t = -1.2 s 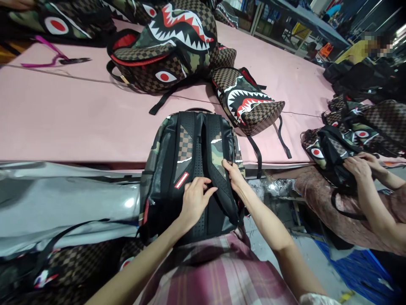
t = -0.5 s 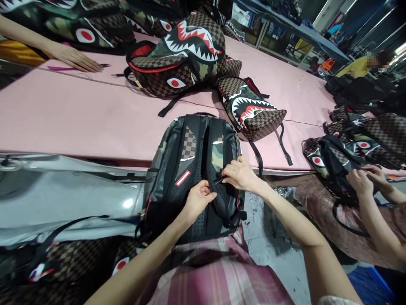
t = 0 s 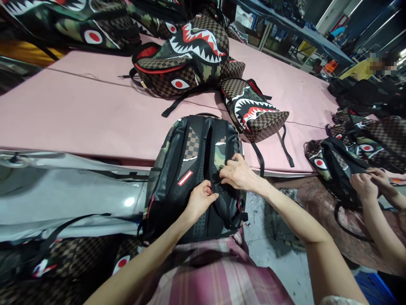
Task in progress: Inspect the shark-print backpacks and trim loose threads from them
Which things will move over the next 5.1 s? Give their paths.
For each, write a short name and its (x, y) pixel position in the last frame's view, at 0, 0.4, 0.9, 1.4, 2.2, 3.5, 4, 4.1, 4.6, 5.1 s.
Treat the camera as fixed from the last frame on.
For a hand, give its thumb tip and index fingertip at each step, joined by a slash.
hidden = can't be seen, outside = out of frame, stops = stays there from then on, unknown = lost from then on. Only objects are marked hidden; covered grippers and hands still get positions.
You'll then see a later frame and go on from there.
checkered camo shark backpack with black padded back: (195, 178) (196, 177) (197, 178) (197, 179) (197, 180) (200, 176) (209, 149) (211, 147) (217, 144) (215, 148)
small black thread snips: (222, 174) (223, 181) (221, 183) (229, 184) (224, 186) hidden (252, 129) (252, 129) (260, 134) (259, 139)
left hand: (219, 194)/(214, 191) (220, 194)/(216, 190) (217, 190)/(215, 183) (216, 188)/(217, 188) (211, 187)/(214, 190) (199, 102)/(201, 104) (234, 99)/(236, 103) (238, 101)/(239, 106) (244, 106)/(233, 107) (243, 107)/(237, 112)
right hand: (221, 181)/(223, 178) (223, 184)/(226, 181) (224, 186)/(226, 183) (233, 188)/(231, 181) (227, 188)/(225, 185) unknown

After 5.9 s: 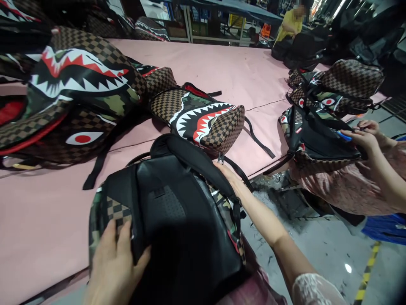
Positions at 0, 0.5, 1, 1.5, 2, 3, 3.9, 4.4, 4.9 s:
checkered camo shark backpack with black padded back: (168, 225) (166, 227) (158, 221) (154, 221) (148, 220) (148, 219) (153, 232) (144, 277) (153, 276)
small black thread snips: (221, 158) (219, 159) (231, 162) hidden hidden hidden (115, 142) (114, 164) (141, 237)
left hand: (145, 247)/(122, 222) (62, 181)/(74, 174) (47, 185)/(57, 175) (91, 171)/(103, 168) (87, 171)/(101, 167) (83, 172)/(99, 163) unknown
right hand: (210, 164)/(207, 166) (211, 163)/(207, 169) (218, 166)/(220, 164) (110, 170)/(123, 165) (107, 168)/(122, 167) (115, 168)/(124, 166) (101, 150)/(100, 158) (92, 174)/(101, 176) (131, 244)/(140, 230)

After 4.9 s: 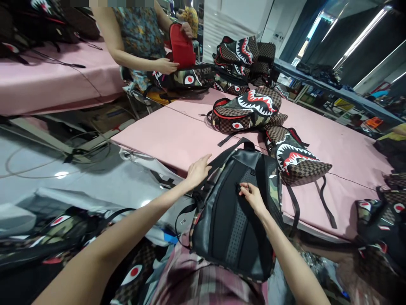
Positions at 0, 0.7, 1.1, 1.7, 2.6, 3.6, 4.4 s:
small black thread snips: (242, 188) (230, 189) (227, 189) (261, 205) (269, 240) (217, 201) (271, 237)
left hand: (214, 168)/(218, 164) (220, 186)/(221, 187) (219, 186)/(220, 188) (197, 190)/(199, 185) (209, 186)/(212, 185) (205, 186)/(210, 187) (199, 179)/(204, 180)
right hand: (240, 186)/(240, 185) (230, 192)/(230, 189) (229, 191)/(230, 190) (258, 206)/(261, 197) (263, 239)/(270, 224) (212, 206)/(212, 195) (262, 233)/(265, 223)

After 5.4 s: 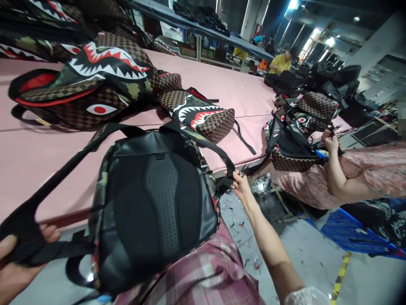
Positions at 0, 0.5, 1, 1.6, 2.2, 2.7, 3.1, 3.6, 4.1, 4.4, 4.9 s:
checkered camo shark backpack with black padded back: (155, 203) (158, 201) (156, 201) (159, 202) (158, 204) (159, 205) (162, 200) (163, 201) (167, 198) stops
small black thread snips: (241, 175) (237, 173) (236, 178) (232, 193) (260, 192) (237, 192) (251, 192) (261, 178) (234, 197) (231, 196) (231, 196)
right hand: (234, 174)/(230, 173) (231, 170)/(228, 172) (229, 177)/(226, 176) (228, 191)/(225, 191) (256, 181)/(256, 190) (227, 191)/(225, 185) (237, 190)/(235, 185) (250, 178)/(249, 184) (236, 200)/(234, 195) (232, 199)/(230, 194) (232, 199)/(228, 194)

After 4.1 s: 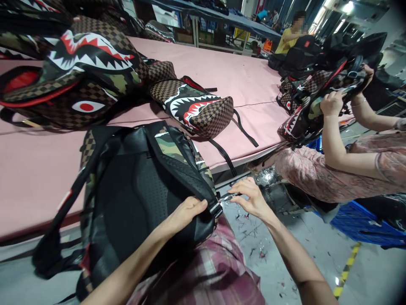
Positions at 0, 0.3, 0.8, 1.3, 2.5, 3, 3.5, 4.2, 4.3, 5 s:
small black thread snips: (227, 197) (223, 197) (223, 196) (225, 191) (237, 193) (237, 189) (234, 176) (223, 178) stops
left hand: (210, 202)/(192, 216) (211, 201)/(191, 212) (212, 200)/(193, 216) (211, 204)/(210, 214) (210, 211)/(222, 201) (219, 171)/(214, 175) (221, 175)/(220, 177) (214, 173)/(213, 178) stops
right hand: (229, 200)/(227, 194) (224, 200)/(222, 194) (224, 199)/(221, 194) (227, 191)/(225, 188) (224, 191)/(222, 189) (229, 187)/(227, 186) (224, 177)/(227, 181) (227, 181)/(227, 176) (226, 180)/(226, 176) (226, 177)/(224, 178)

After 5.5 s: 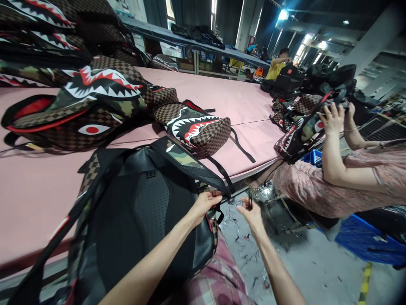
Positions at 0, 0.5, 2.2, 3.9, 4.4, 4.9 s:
checkered camo shark backpack with black padded back: (143, 225) (139, 226) (171, 205) (184, 161) (169, 155) (148, 217)
small black thread snips: (250, 200) hidden (249, 235) hidden hidden (165, 197)
left hand: (223, 197)/(221, 194) (220, 195)/(217, 189) outside unknown

